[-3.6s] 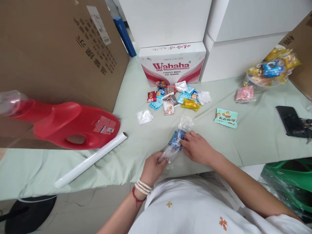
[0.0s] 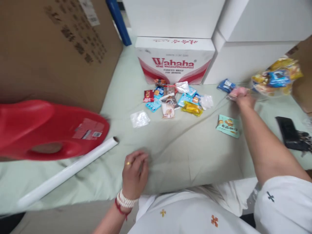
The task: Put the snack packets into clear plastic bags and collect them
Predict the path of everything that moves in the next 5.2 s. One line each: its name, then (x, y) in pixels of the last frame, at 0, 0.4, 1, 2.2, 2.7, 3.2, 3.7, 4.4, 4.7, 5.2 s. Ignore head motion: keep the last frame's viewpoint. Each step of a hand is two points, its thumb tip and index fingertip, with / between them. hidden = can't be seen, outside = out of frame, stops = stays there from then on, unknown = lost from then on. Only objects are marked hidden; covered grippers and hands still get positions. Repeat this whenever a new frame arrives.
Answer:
clear plastic sheet: (140, 119) (141, 119) (184, 135) (181, 143) (186, 142) (193, 142) (196, 149) (178, 144) (186, 135) (196, 145)
left hand: (143, 159)/(147, 156) (142, 125)/(143, 123) (179, 139)/(176, 138) (167, 133)/(164, 136) (183, 145)/(183, 146) (195, 152)/(194, 155) (171, 138)/(167, 140) (165, 134)/(159, 135) (157, 126)/(158, 126) (188, 145)/(185, 148)
right hand: (241, 88)/(240, 95) (237, 119)/(236, 116) (191, 135)/(191, 136) (191, 136)/(193, 139) (193, 145)/(193, 140) (198, 147)/(197, 140) (217, 146)/(215, 143) (190, 145)/(188, 146) (198, 150)/(198, 153) (210, 150)/(209, 151)

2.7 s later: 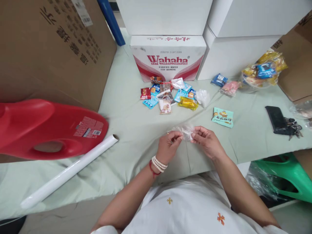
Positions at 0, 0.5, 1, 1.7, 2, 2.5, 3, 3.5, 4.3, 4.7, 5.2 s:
clear plastic sheet: (185, 133) (191, 133) (194, 139) (178, 136) (185, 126) (195, 135) (190, 140) (181, 136) (184, 142) (180, 138) (186, 138)
left hand: (182, 136)/(183, 138) (194, 142)/(193, 145) (171, 130)/(167, 132) (164, 126)/(159, 128) (157, 119)/(158, 120) (186, 135)/(184, 139) (186, 136)/(182, 141) (167, 130)/(163, 136) (170, 142)/(160, 145) (159, 139)/(149, 140) (168, 153)/(168, 136)
right hand: (192, 134)/(192, 131) (196, 136)/(195, 131) (214, 135)/(212, 133) (189, 136)/(187, 138) (196, 137)/(197, 142) (207, 137)/(206, 140) (200, 132)/(197, 133) (202, 131)/(203, 131) (201, 136)/(201, 131) (198, 135)/(201, 129) (208, 126)/(211, 123)

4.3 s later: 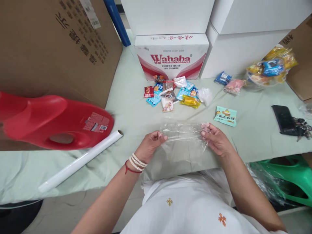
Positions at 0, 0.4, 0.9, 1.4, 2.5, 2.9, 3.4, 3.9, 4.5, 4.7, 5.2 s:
clear plastic sheet: (184, 138) (180, 135) (187, 135) (183, 136) (176, 139) (181, 137) (179, 128) (180, 127) (176, 133) (180, 131) (184, 131)
yellow snack packet: (190, 101) (190, 101) (190, 101) (186, 101) (179, 133) (180, 132) (180, 132) (185, 130) (178, 133) (177, 132) (183, 132)
left hand: (170, 138)/(160, 141) (160, 136)/(151, 136) (169, 149)/(169, 133) (167, 150)/(165, 135) (160, 151)/(154, 134) (161, 165)/(162, 146) (155, 127)/(155, 130) (177, 137)/(184, 131) (149, 130)/(154, 133) (163, 128)/(158, 127) (179, 131)/(181, 129)
right hand: (201, 133)/(202, 128) (199, 132)/(202, 126) (209, 124)/(213, 121) (192, 105)/(191, 97) (186, 139)/(180, 127) (201, 159)/(193, 157) (201, 123)/(199, 124) (181, 115)/(179, 111) (186, 138)/(176, 138) (186, 138)/(176, 138) (190, 134)/(182, 131)

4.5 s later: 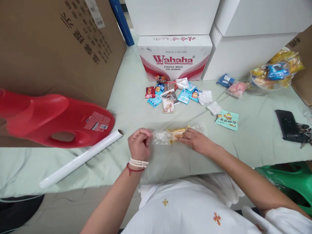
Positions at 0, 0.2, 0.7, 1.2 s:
clear plastic sheet: (176, 135) (180, 133) (185, 134) (179, 129)
left hand: (149, 131)/(154, 134) (163, 130)/(159, 128) (179, 133)/(181, 131) (178, 131)/(176, 131)
right hand: (186, 140)/(176, 140) (186, 140)/(176, 139) (190, 137)/(183, 133) (185, 135)/(180, 131)

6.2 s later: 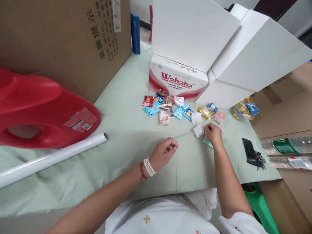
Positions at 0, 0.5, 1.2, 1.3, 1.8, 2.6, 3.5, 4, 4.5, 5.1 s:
clear plastic sheet: (199, 131) (188, 134) (173, 138) (175, 139) (174, 140) (179, 136) (180, 139) (184, 153) (183, 154) (184, 150)
left hand: (175, 148)/(176, 148) (171, 140)/(170, 140) (170, 143)/(171, 145) (169, 144)/(172, 145) (171, 140)/(169, 143) (170, 139)/(170, 141) (170, 137)/(167, 146) (182, 149)/(175, 152) (180, 151)/(172, 157) (178, 148)/(177, 150)
right hand: (203, 127)/(203, 129) (190, 132)/(190, 132) (177, 138)/(175, 141) (180, 136)/(177, 140) (179, 138)/(179, 143) (184, 138)/(185, 140) (193, 152)/(192, 155) (197, 161)/(194, 164) (193, 142)/(191, 146) (196, 144)/(194, 148)

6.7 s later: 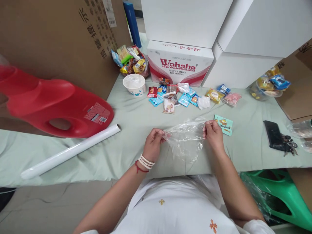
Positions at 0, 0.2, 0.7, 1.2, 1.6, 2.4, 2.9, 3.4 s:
clear plastic sheet: (185, 138) (184, 135) (180, 139) (180, 128) (184, 125) (178, 140) (179, 139) (182, 140)
left hand: (164, 130)/(162, 135) (157, 125)/(155, 131) (158, 128)/(163, 122) (156, 127)/(152, 124) (171, 125)/(172, 109) (159, 124)/(157, 128) (159, 122)/(157, 120) (171, 150)/(169, 133)
right hand: (206, 120)/(207, 125) (207, 120)/(209, 124) (203, 116)/(201, 118) (198, 131)/(200, 129) (196, 132)/(197, 131) (196, 131)/(197, 131) (201, 134)/(200, 137) (189, 107)/(191, 112)

